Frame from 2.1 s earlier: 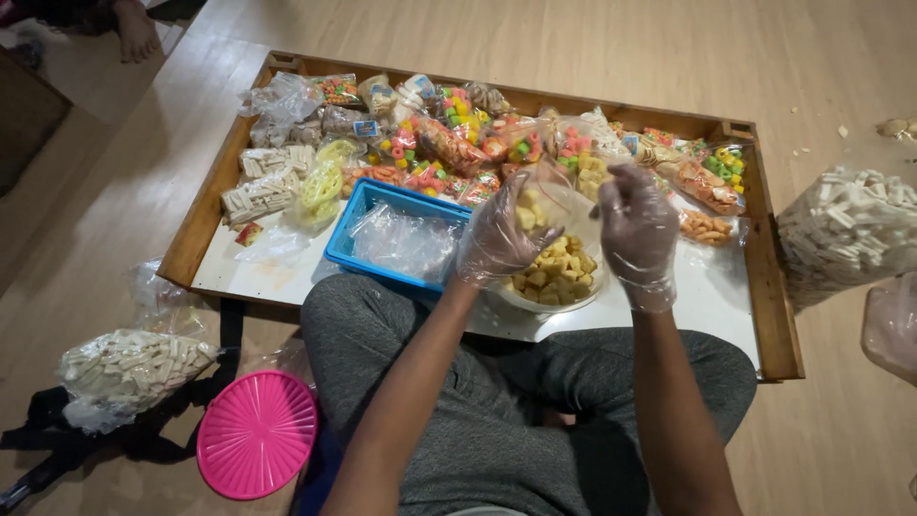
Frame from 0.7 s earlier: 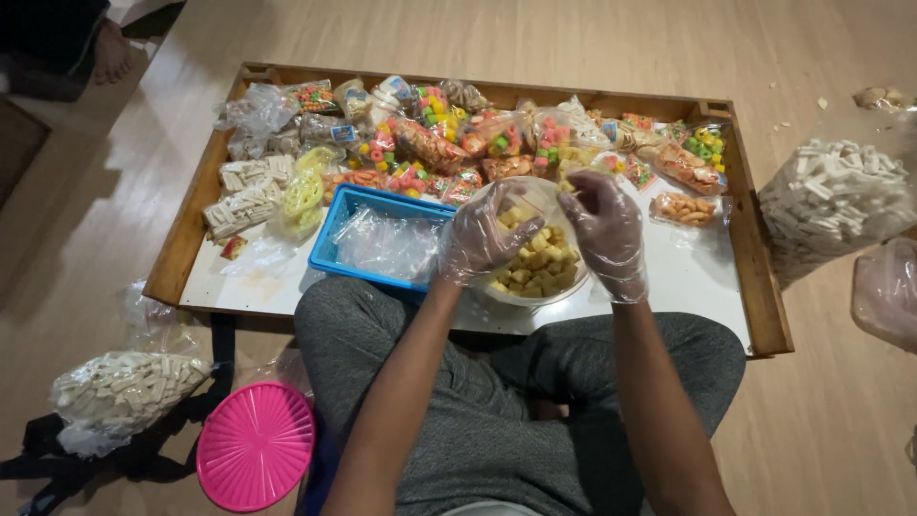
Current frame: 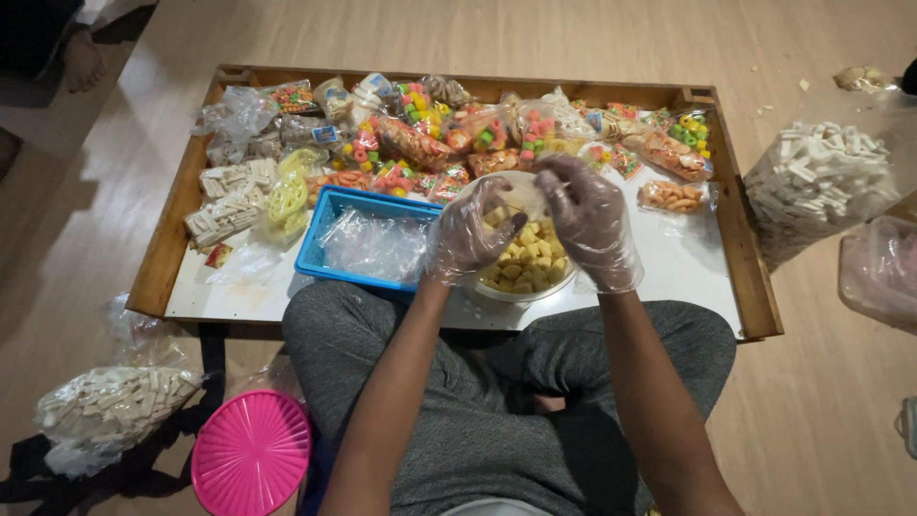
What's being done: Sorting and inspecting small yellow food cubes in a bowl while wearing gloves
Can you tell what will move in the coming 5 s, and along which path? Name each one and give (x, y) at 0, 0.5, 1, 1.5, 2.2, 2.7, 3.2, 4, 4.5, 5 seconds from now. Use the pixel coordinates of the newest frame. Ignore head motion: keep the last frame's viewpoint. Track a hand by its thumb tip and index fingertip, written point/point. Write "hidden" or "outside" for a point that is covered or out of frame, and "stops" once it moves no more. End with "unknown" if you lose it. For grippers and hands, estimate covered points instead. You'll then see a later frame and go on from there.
small clear plastic bag of yellow cubes: (510, 211) (500, 214) (500, 214) (499, 215) (497, 213) (503, 207) (498, 205) (490, 213) (496, 210) (485, 199)
left hand: (524, 217)/(511, 188) (528, 214)/(509, 187) (523, 217)/(500, 183) (515, 215)/(500, 187) (516, 212)/(501, 186) (525, 213)/(505, 182) (515, 217)/(505, 181) (505, 214)/(492, 171) (517, 220)/(504, 174) (505, 198)/(487, 167)
right hand: (544, 174)/(539, 164) (536, 203)/(527, 197) (530, 236)/(537, 231) (519, 254)/(532, 244) (508, 267)/(510, 253) (527, 191)/(530, 172) (492, 229)/(495, 228) (355, 391)/(348, 414) (191, 435)/(185, 434) (518, 210)/(509, 206)

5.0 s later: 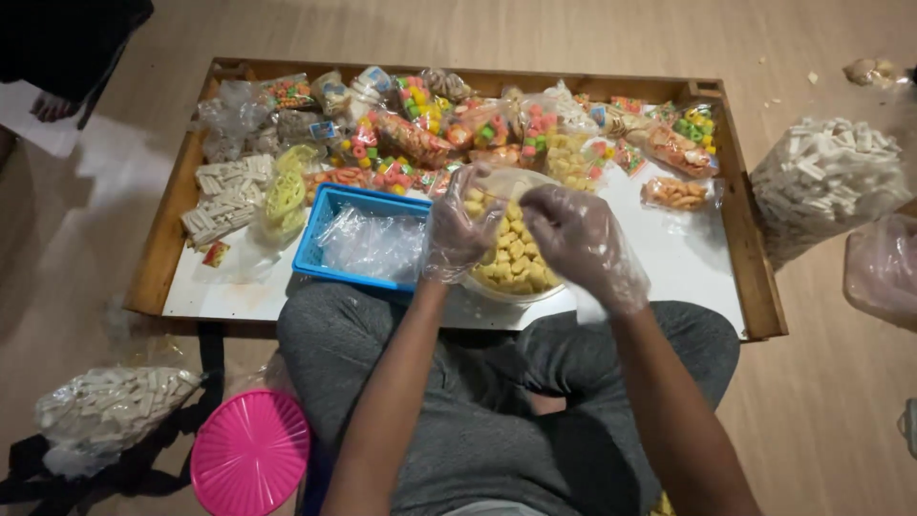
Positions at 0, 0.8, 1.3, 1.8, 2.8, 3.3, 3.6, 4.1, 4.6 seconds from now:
small clear plastic bag of yellow cubes: (486, 204) (497, 211) (503, 212) (500, 210) (508, 202) stops
left hand: (507, 202)/(488, 171) (521, 208)/(504, 180) (537, 217)/(515, 182) (547, 224)/(515, 170) (531, 230)/(502, 180) (528, 226)/(508, 202) (519, 223)/(507, 203) (510, 196)/(501, 189) (518, 226)/(506, 194)
right hand: (520, 216)/(510, 211) (508, 247)/(514, 221) (525, 193)/(526, 175) (506, 216)/(507, 204) (529, 185)/(527, 183) (535, 193)/(530, 185) (533, 190)/(526, 180) (519, 209)/(513, 188) (532, 190)/(523, 179)

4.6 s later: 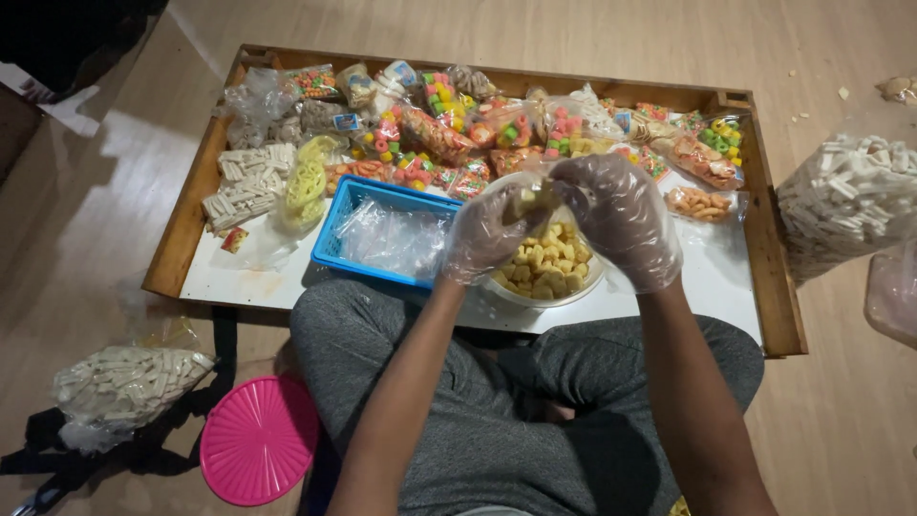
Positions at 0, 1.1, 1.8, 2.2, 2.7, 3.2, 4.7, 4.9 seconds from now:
left hand: (543, 222)/(533, 189) (544, 221)/(531, 176) (550, 222)/(537, 181) (555, 229)/(539, 183) (551, 231)/(536, 184) (553, 227)/(536, 170) (561, 227)/(530, 179) (554, 222)/(527, 189)
right hand: (561, 186)/(552, 174) (589, 205)/(589, 213) (549, 215)/(548, 213) (570, 191)/(578, 172) (529, 225)/(527, 209) (548, 198)/(547, 190) (549, 208)/(544, 194) (552, 199)/(549, 192)

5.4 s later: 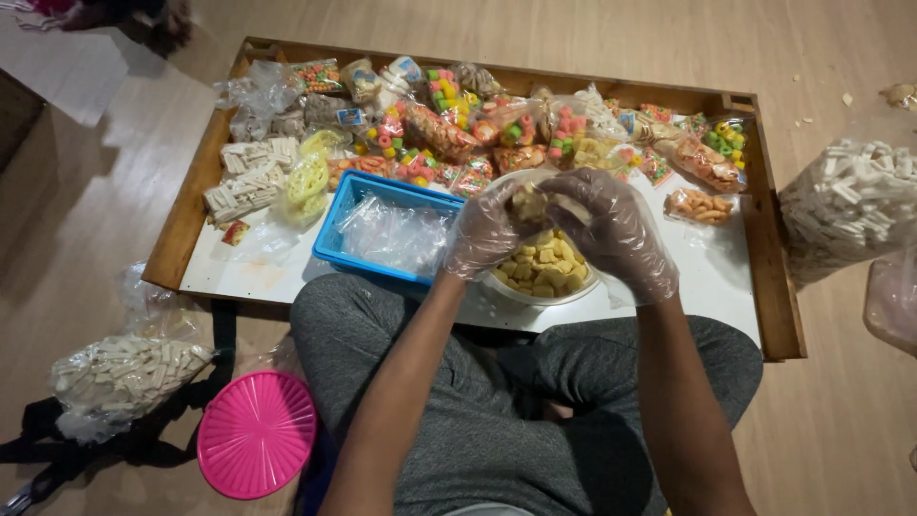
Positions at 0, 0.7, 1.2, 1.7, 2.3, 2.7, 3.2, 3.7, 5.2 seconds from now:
left hand: (545, 212)/(535, 190) (561, 232)/(547, 171) (556, 213)/(535, 164) (548, 207)/(538, 161) (560, 210)/(547, 176) (554, 227)/(536, 169) (555, 221)/(535, 183) (557, 223)/(543, 187) (554, 230)/(543, 190)
right hand: (553, 209)/(547, 189) (568, 178)/(568, 176) (543, 201)/(549, 195) (535, 207)/(534, 188) (545, 183)/(548, 180) (532, 206)/(540, 209) (583, 159)/(583, 162) (554, 243)/(565, 249) (546, 201)/(547, 191)

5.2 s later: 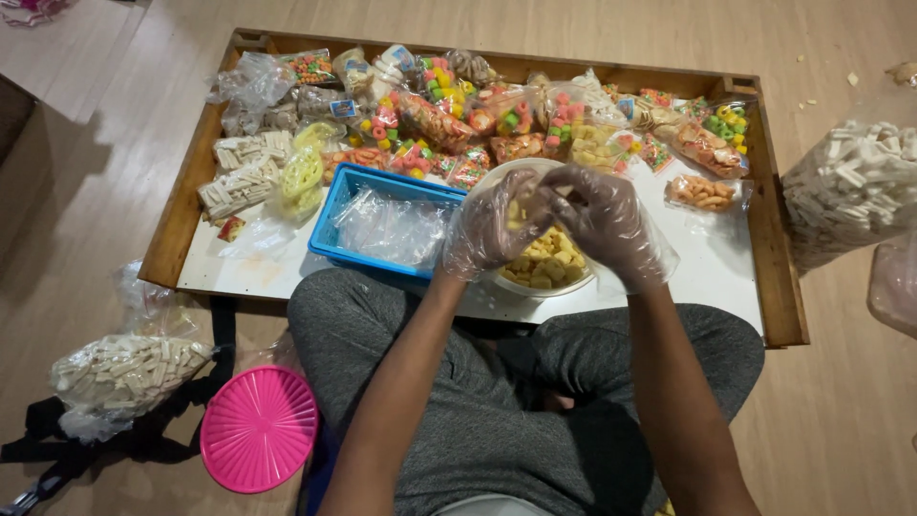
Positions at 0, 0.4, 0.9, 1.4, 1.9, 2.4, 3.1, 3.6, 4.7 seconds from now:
small clear plastic bag of yellow cubes: (521, 209) (517, 209) (531, 199) (530, 201) (527, 205) (525, 205) (523, 201) (528, 197) (523, 189)
left hand: (551, 221)/(539, 181) (540, 207)/(537, 176) (553, 227)/(531, 175) (552, 228)/(534, 176) (552, 216)/(534, 182) (550, 219)/(535, 192) (549, 226)/(521, 177) (548, 219)/(535, 166) (551, 198)/(523, 150)
right hand: (542, 191)/(543, 181) (533, 215)/(532, 210) (550, 188)/(550, 179) (546, 186)/(543, 183) (543, 189)/(542, 191) (544, 195)/(541, 184) (526, 170)/(534, 172) (600, 165)/(595, 158) (548, 228)/(557, 222)

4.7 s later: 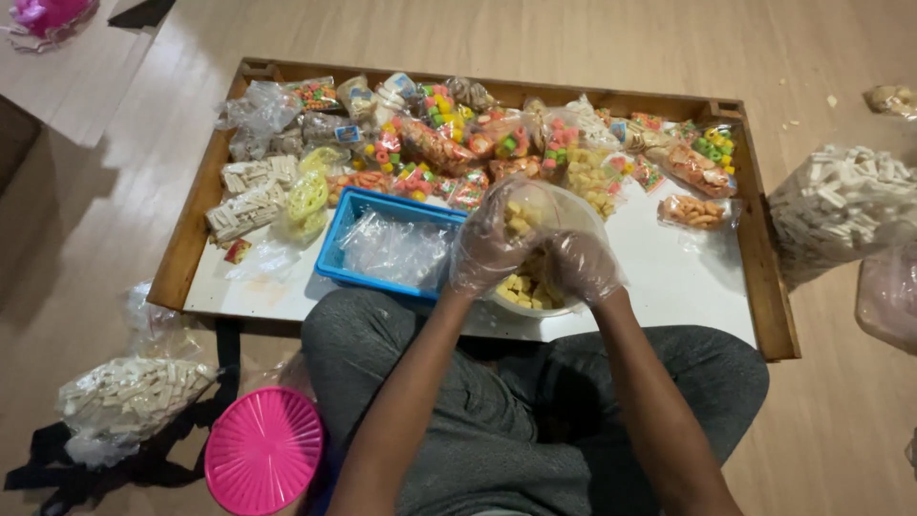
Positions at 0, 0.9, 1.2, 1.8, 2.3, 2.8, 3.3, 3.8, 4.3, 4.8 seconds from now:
small clear plastic bag of yellow cubes: (523, 216) (529, 222) (527, 230) (525, 216) (525, 220) (530, 228) (528, 221) (540, 225) (531, 222) (532, 221)
left hand: (550, 225)/(523, 180) (552, 233)/(534, 203) (554, 240)/(533, 206) (540, 244)/(536, 188) (554, 239)/(531, 198) (549, 241)/(540, 214) (546, 233)/(536, 200) (562, 244)/(544, 204) (554, 238)/(531, 180) (555, 261)/(536, 209)
right hand: (546, 248)/(554, 243) (568, 207)/(579, 193) (542, 222)/(535, 212) (540, 230)/(545, 217) (550, 246)/(552, 238) (536, 271)/(547, 252) (537, 266)/(540, 253) (562, 227)/(567, 211) (545, 237)/(544, 229) (554, 240)/(557, 229)

